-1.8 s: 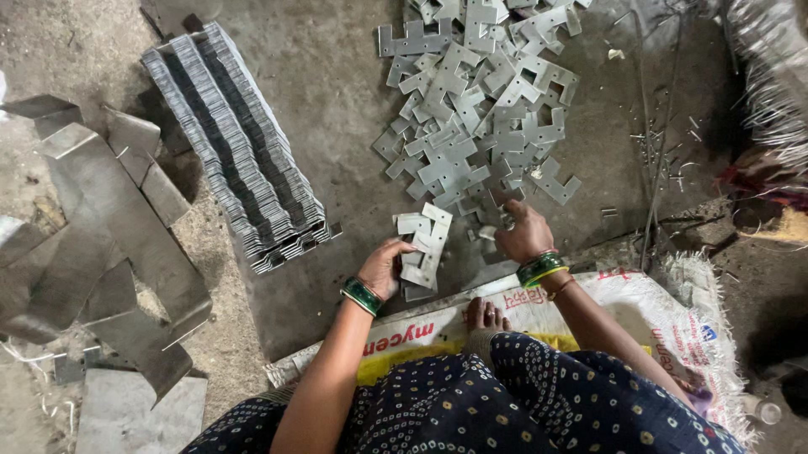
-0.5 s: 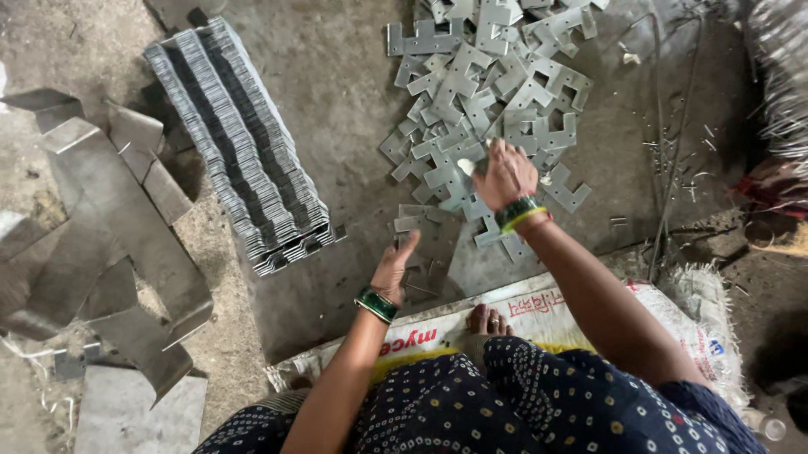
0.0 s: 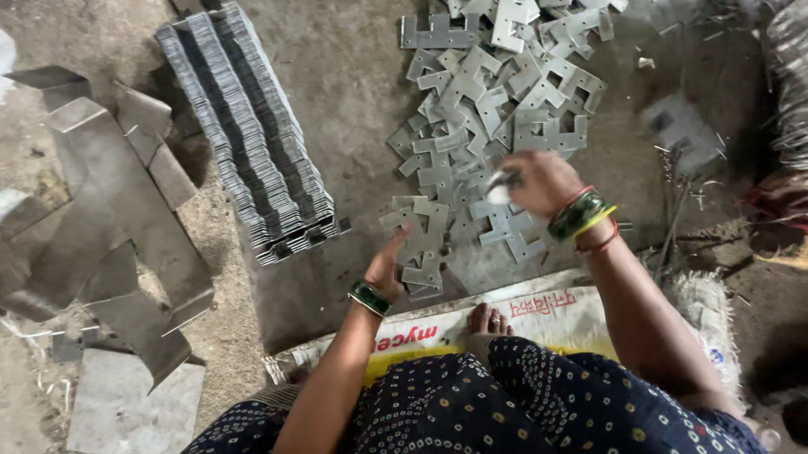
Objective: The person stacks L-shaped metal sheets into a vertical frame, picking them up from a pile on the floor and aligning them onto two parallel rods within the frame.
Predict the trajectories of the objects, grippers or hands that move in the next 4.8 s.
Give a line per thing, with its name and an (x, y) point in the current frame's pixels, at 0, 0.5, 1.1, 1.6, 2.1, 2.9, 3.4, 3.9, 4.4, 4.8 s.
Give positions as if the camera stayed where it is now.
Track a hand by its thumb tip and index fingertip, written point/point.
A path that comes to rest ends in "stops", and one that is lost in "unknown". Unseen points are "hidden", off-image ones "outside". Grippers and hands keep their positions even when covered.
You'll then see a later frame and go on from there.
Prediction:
small bunch of notched metal plates: (420, 245) (401, 246) (414, 243) (408, 244) (399, 249) (403, 248) (413, 253) (424, 250) (422, 250) (426, 257)
notched flat metal plate: (683, 131) (630, 217) (630, 217) (630, 217) (630, 217) (630, 217) (630, 217) (630, 217) (585, 210) (649, 158)
notched flat metal plate: (508, 230) (503, 223) (497, 216) (463, 226) hidden hidden hidden hidden hidden hidden
notched flat metal plate: hidden hidden (433, 180) (433, 180) (431, 180) (463, 218) hidden hidden hidden hidden
notched flat metal plate: hidden hidden hidden hidden hidden hidden (517, 217) (434, 251) hidden hidden
left hand: (407, 227)/(429, 226) (392, 231)/(396, 225) (392, 229)/(410, 226) (390, 229)/(412, 228) (374, 234)/(400, 231) (389, 231)/(404, 227) (369, 213)/(427, 226) (378, 219)/(394, 212) (418, 240)/(423, 238) (404, 225)/(427, 229)
right hand: (504, 189)/(499, 171) (418, 182)/(449, 135) (482, 214)/(500, 179) (477, 214)/(480, 188) (434, 187)/(445, 153) (454, 206)/(477, 195) (508, 243)/(522, 214) (546, 241)/(541, 212) (594, 211)/(586, 201) (503, 182)/(509, 158)

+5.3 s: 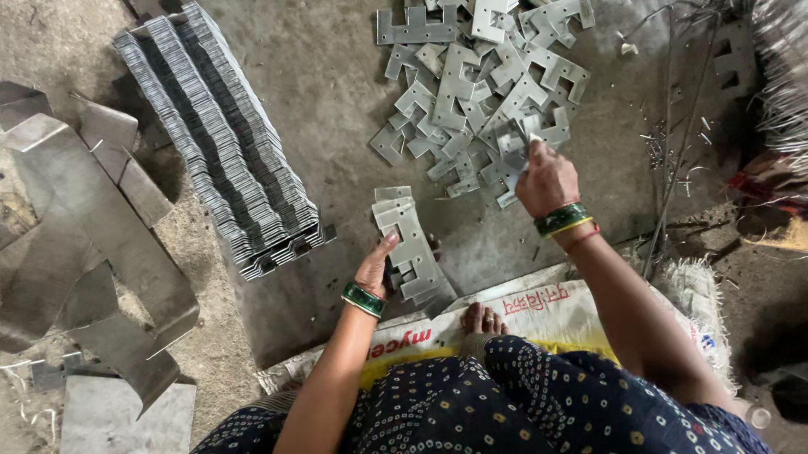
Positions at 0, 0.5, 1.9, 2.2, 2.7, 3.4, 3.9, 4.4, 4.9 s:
small bunch of notched metal plates: (409, 250) (413, 248) (417, 246) (413, 250) (408, 248) (404, 248) (408, 251) (397, 251) (387, 251)
notched flat metal plate: (511, 170) (509, 174) (509, 168) (492, 161) (493, 181) (493, 181) (520, 182) (547, 184) (506, 228)
notched flat metal plate: hidden hidden hidden (540, 205) (547, 200) (543, 198) (475, 227) hidden hidden
left hand: (395, 235)/(400, 219) (392, 235)/(404, 228) (400, 239)/(412, 233) (408, 251)/(420, 245) (401, 246)/(405, 238) (389, 239)/(398, 231) (393, 241)/(402, 232) (375, 242)/(394, 238) (358, 235)/(384, 234)
right hand: (525, 168)/(530, 150) (535, 149)/(527, 128) (511, 176)/(510, 156) (506, 184)/(503, 155) (514, 195)/(511, 172) (503, 206)/(513, 175) (502, 212)/(501, 188) (557, 199)/(569, 160) (528, 231)/(524, 218)

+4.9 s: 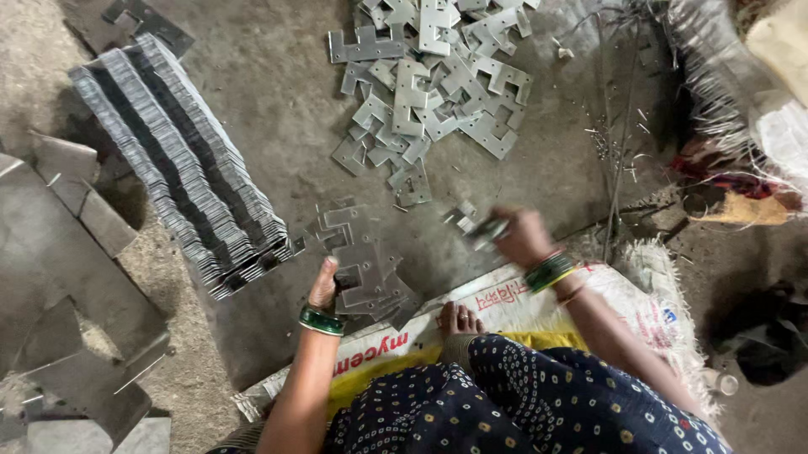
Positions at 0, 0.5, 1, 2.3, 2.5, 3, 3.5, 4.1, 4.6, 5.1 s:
small bunch of notched metal plates: (361, 261) (364, 262) (381, 264) (375, 267) (387, 267) (374, 269) (377, 270) (355, 269) (352, 269) (378, 260)
notched flat metal plate: (473, 227) (584, 163) hidden hidden hidden hidden hidden hidden hidden hidden
notched flat metal plate: hidden hidden hidden (500, 199) (500, 199) (500, 199) (500, 199) (511, 194) (412, 247) (422, 251)
left hand: (330, 248)/(357, 245) (341, 249)/(361, 247) (357, 253)/(375, 249) (357, 247)/(385, 236) (358, 250)/(384, 243) (353, 252)/(386, 241) (359, 255)/(372, 250) (335, 254)/(344, 250) (331, 255)/(345, 250) (360, 253)/(361, 242)
right hand: (494, 229)/(489, 216) (584, 170)/(598, 159) (416, 175)/(410, 152) (374, 272)/(369, 258) (462, 185)/(465, 159) (377, 273)/(361, 252) (566, 142)/(621, 103) (510, 201)/(541, 181) (434, 241)/(433, 222) (441, 247)/(443, 215)

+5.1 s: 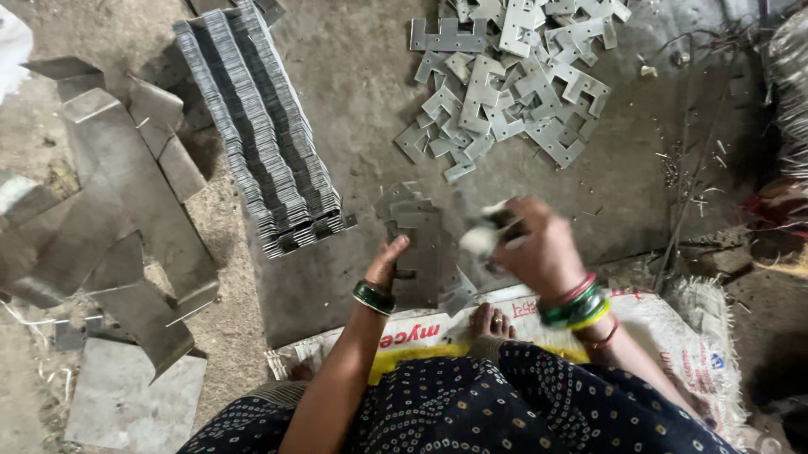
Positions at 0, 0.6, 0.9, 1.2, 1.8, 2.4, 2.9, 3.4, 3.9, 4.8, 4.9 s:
small bunch of notched metal plates: (418, 250) (426, 227) (477, 238) (443, 249) (455, 248) (457, 241) (452, 248) (450, 227) stops
left hand: (402, 240)/(403, 229) (437, 251)/(425, 229) (457, 258)/(454, 233) (456, 237)/(430, 206) (402, 213)/(402, 200) (405, 217)/(418, 211) (429, 253)/(422, 219) (287, 255)/(285, 236) (277, 245)/(276, 222) (262, 266)/(225, 218) (242, 298)/(215, 255)
right hand: (490, 246)/(498, 214) (466, 248)/(491, 189) (467, 259)/(497, 206) (465, 266)/(469, 226) (473, 263)/(488, 218) (464, 266)/(489, 210) (481, 272)/(477, 233) (477, 269)/(463, 225) (476, 270)/(461, 231) stops

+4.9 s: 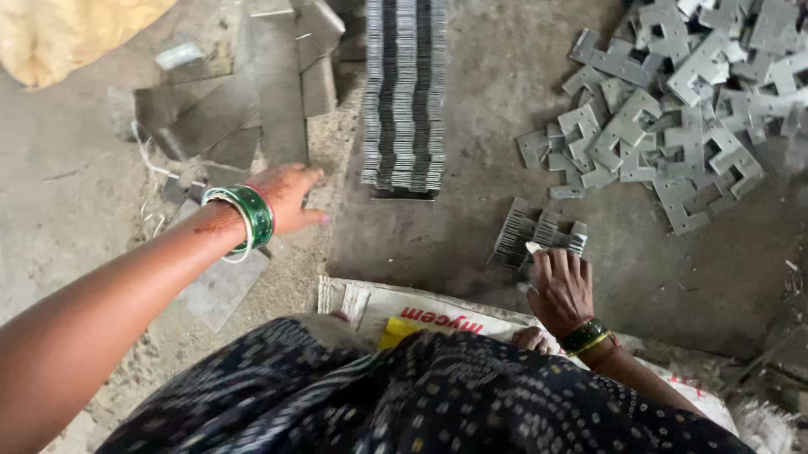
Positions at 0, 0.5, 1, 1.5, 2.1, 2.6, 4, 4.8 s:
small bunch of notched metal plates: (537, 240) (531, 243) (532, 244) (521, 236) (521, 236) (521, 236) (529, 240) (534, 237)
notched flat metal plate: (404, 194) (404, 194) (397, 195) (384, 198) hidden hidden hidden hidden
left hand: (325, 221)/(317, 174) (386, 255)/(377, 224) (383, 205)/(373, 199) (362, 193)/(356, 176) (385, 183)/(366, 156) (383, 181)/(359, 153) (368, 202)/(360, 184) (370, 204)/(368, 196)
right hand: (537, 291)/(540, 254) (536, 289)/(547, 252) (534, 293)/(526, 269) (421, 214)/(406, 195) (411, 223)/(407, 177) (404, 206)/(433, 148) (536, 289)/(543, 250) (539, 284)/(545, 268)

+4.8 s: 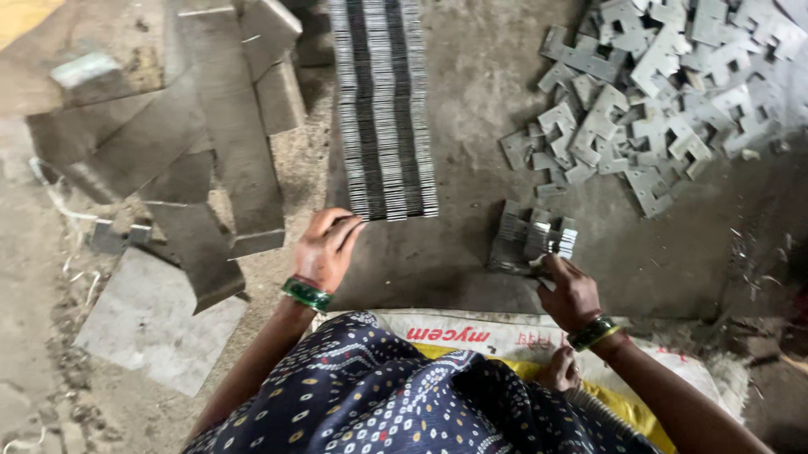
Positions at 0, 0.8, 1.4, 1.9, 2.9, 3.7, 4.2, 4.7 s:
notched flat metal plate: hidden hidden hidden hidden hidden (395, 260) (390, 263) (390, 240)
left hand: (361, 227)/(358, 219) (356, 218)/(358, 213) (360, 210)/(340, 187) (371, 206)/(340, 181) (368, 241)/(351, 218) (361, 239)/(347, 224) (364, 226)/(355, 218) (358, 216)/(357, 211)
right hand: (536, 282)/(541, 266) (419, 235)/(401, 220) (422, 229)/(404, 210) (418, 232)/(400, 211) (407, 248)/(388, 215) (420, 243)/(420, 227) (403, 272)/(395, 245) (428, 237)/(423, 230)

